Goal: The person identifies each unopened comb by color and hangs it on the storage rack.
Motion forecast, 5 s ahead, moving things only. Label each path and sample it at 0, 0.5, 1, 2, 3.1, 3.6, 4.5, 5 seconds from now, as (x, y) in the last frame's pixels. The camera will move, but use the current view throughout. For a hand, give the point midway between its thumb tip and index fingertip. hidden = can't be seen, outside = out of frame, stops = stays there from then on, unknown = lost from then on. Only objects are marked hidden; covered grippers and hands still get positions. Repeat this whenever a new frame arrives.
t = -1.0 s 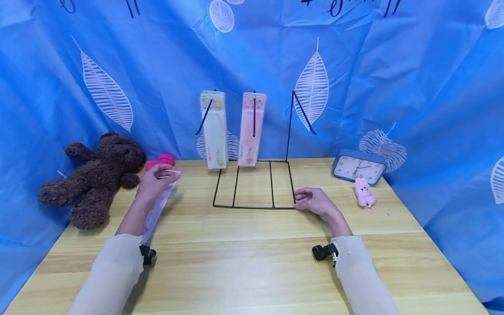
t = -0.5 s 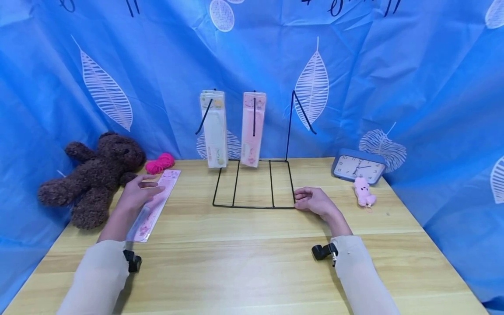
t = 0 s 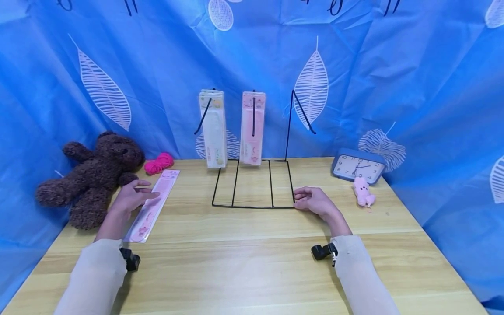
pink packaged comb: (152, 207) (156, 207) (158, 205) (178, 189) (203, 172) (211, 167) (220, 162) (224, 165)
left hand: (152, 189) (158, 196) (159, 193) (178, 175) (200, 162) (204, 160) (211, 154) (215, 153)

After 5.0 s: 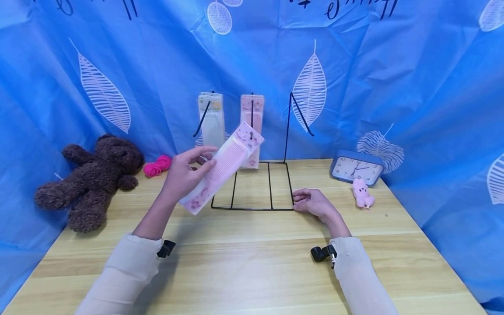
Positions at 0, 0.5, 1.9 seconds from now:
pink packaged comb: (223, 167) (231, 158) hidden

